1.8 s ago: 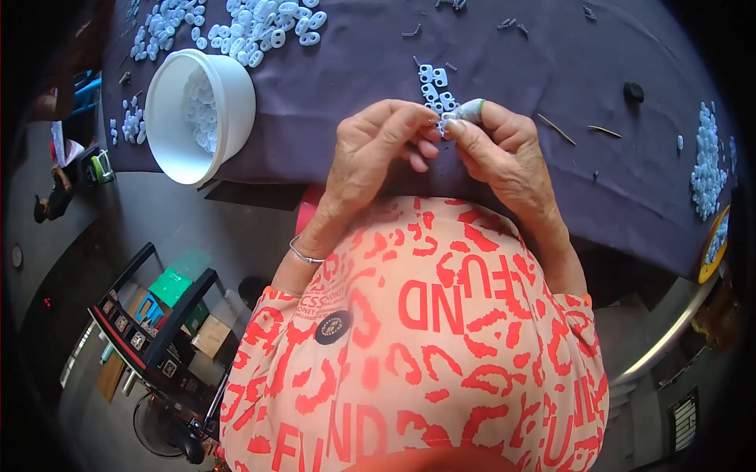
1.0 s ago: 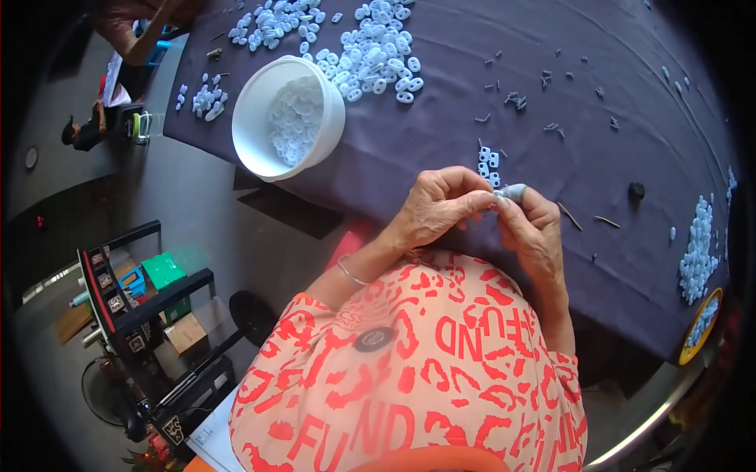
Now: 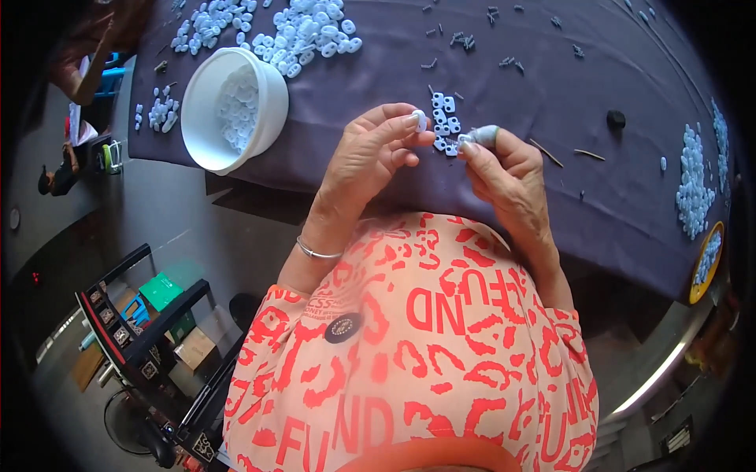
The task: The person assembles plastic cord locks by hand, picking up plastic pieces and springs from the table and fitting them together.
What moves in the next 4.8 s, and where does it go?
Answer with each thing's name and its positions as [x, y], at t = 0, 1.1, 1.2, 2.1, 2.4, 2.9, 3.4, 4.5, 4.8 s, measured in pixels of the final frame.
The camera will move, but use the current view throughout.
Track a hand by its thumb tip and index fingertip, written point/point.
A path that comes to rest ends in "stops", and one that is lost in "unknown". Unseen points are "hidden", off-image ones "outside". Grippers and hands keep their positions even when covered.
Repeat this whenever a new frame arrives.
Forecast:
white plastic cord lock plunger: [464, 139] [467, 139] [464, 138] [507, 131] [531, 131] [496, 146] [467, 144] [463, 154] [461, 158]
white oval cord lock housing: [418, 120] [405, 136] [405, 136] [405, 136] [405, 136] [434, 136] [425, 147] [418, 151] [427, 157]
small metal spring: hidden hidden hidden [495, 127] [521, 127] [484, 145] [454, 144] [449, 155] [448, 158]
left hand: [406, 116]/[413, 110] [395, 149]/[380, 137] [398, 145]/[380, 136] [423, 157]/[421, 143] [465, 160]/[460, 142] [441, 133]/[449, 130] [417, 136]/[430, 138] [410, 143]/[417, 137] [417, 150]/[426, 145]
right hand: [468, 146]/[461, 154] [469, 144]/[463, 150] [467, 143]/[461, 149] [510, 134]/[500, 141] [536, 137]/[526, 140] [502, 151]/[494, 154] [470, 152]/[463, 158] [468, 158]/[462, 162] [465, 162]/[461, 166]

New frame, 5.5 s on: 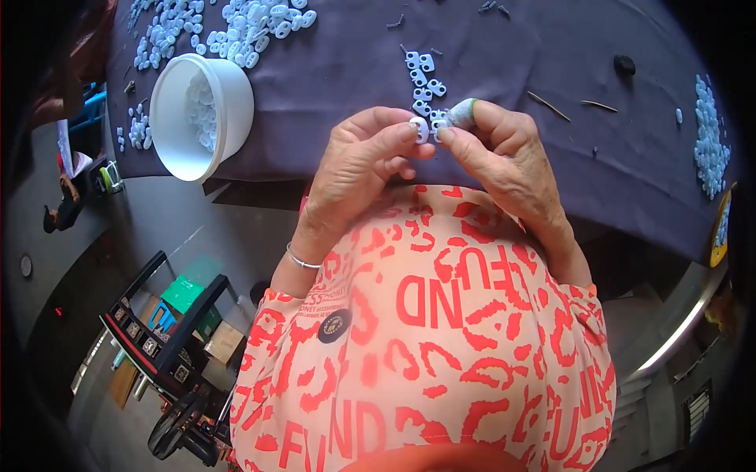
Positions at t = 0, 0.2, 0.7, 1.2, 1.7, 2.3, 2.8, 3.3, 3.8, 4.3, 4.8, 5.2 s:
right hand: [444, 133]/[445, 139] [442, 133]/[443, 139] [442, 136]/[442, 142] [442, 139]/[439, 144] [435, 130]/[438, 131] [429, 139]/[445, 122] [431, 139]/[448, 132] [432, 136]/[450, 132] [428, 134]/[447, 134] [425, 134]/[440, 136] [428, 130]/[442, 132] [446, 116]/[439, 111]

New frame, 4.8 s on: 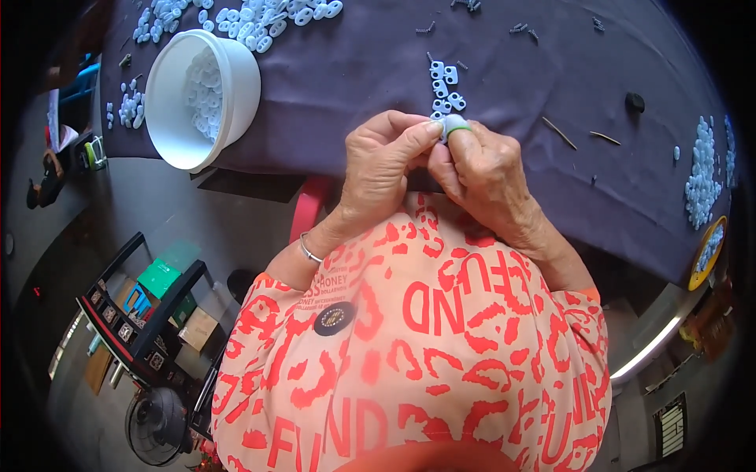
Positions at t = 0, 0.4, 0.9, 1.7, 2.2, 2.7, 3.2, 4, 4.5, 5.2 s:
white plastic cord lock plunger: [447, 133] [448, 132] [453, 131] [453, 130] [457, 120] [466, 125] [452, 135] [449, 135] [447, 136] [442, 138]
white oval cord lock housing: [439, 130] [437, 133] [438, 138] [398, 108] [398, 108] [401, 110] [425, 141] stops
left hand: [427, 122]/[431, 123] [421, 123]/[427, 125] [429, 133]/[429, 128] [439, 138]/[438, 135] [386, 123]/[376, 111] [401, 118]/[390, 107] [413, 140]/[418, 129] [414, 143]/[415, 134] stops
right hand: [439, 143]/[454, 147] [461, 132]/[453, 126] [464, 133]/[460, 137] [462, 130]/[458, 132] [465, 121]/[459, 124] [473, 129]/[467, 128] [460, 141]/[457, 141] [456, 140]/[453, 139] [454, 138]/[450, 137] [449, 142]/[448, 143]

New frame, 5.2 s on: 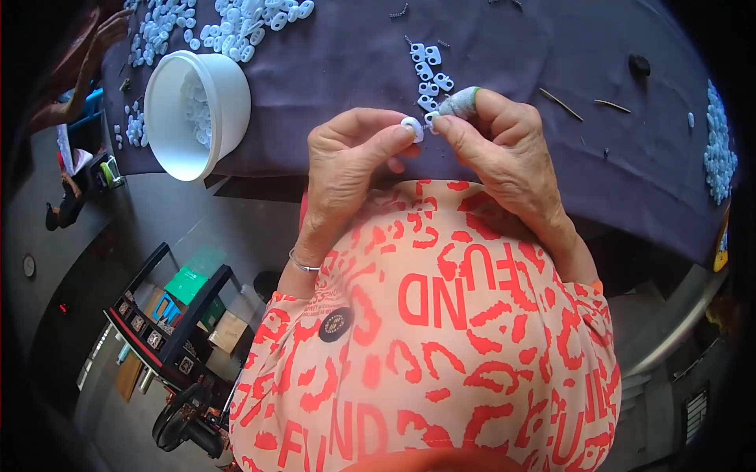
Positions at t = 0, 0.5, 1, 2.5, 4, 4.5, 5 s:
white plastic cord lock plunger: [432, 120] [429, 122] [429, 121] [423, 108] hidden hidden hidden
left hand: [403, 129]/[405, 120] [409, 131]/[410, 121] [412, 130]/[413, 119] [393, 111]/[402, 107] [409, 114]/[415, 112] [398, 94]/[405, 90] [401, 106]/[410, 105]
right hand: [440, 124]/[441, 125] [438, 125]/[439, 131] [438, 122]/[437, 129] [419, 132]/[431, 107] [422, 130]/[442, 129] [410, 109]/[432, 110] [412, 123]/[429, 120]

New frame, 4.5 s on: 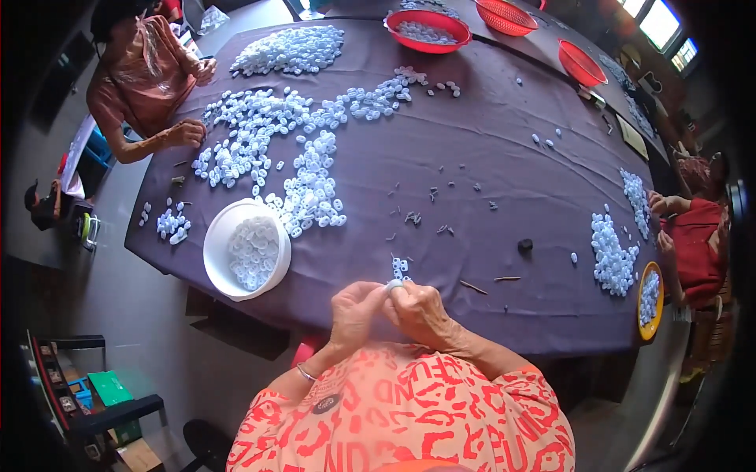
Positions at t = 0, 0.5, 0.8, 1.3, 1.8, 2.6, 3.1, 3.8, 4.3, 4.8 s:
white oval cord lock housing: hidden hidden hidden hidden [385, 305] [369, 297] hidden hidden hidden hidden
left hand: [381, 288]/[384, 287] [382, 296]/[386, 296] [385, 290]/[389, 290] [381, 306]/[384, 305] [373, 305]/[379, 304] [361, 295]/[364, 295] [242, 241]/[237, 236] [409, 283]/[406, 264] [378, 275]/[377, 258] [401, 296]/[394, 288]
right hand: [386, 298]/[399, 300] [387, 307]/[396, 306] [391, 303]/[398, 301] [385, 316]/[392, 314] [388, 313]/[390, 297] [381, 309]/[382, 289] [435, 235]/[441, 221] [449, 199]/[448, 190] [421, 190]/[418, 180] [405, 235]/[401, 226]

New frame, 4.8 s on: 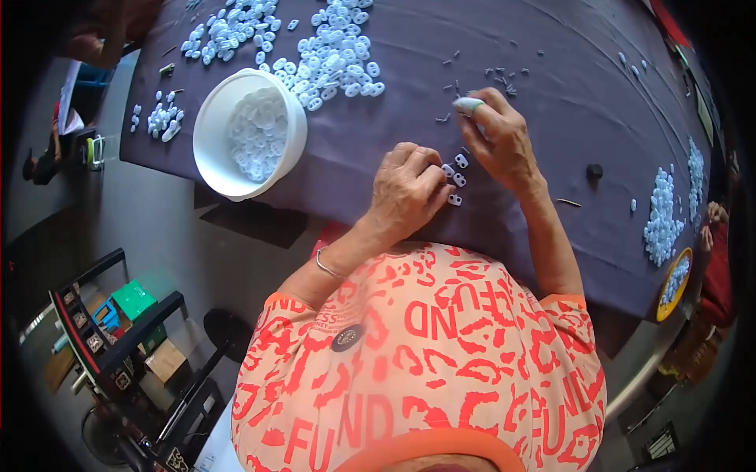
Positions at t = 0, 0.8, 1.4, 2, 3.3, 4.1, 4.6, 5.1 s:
white oval cord lock housing: hidden [409, 131] [465, 138] [494, 184] hidden [491, 198] hidden hidden
white plastic cord lock plunger: hidden hidden [461, 158] [461, 158] [458, 158] [505, 172] [492, 181] [473, 204]
left hand: [443, 189]/[438, 179] [442, 207]/[434, 199] [434, 198]/[428, 191] [419, 181]/[417, 174] [420, 151]/[417, 144] [433, 129]/[429, 122] [446, 157]/[443, 149] [451, 205]/[451, 185]
right hand: [460, 115]/[457, 103] [432, 138]/[423, 123] [461, 142]/[465, 130] [486, 191]/[492, 173] [459, 160]/[470, 152] [502, 175]/[502, 162] [492, 187]/[490, 171] [473, 210]/[471, 198]

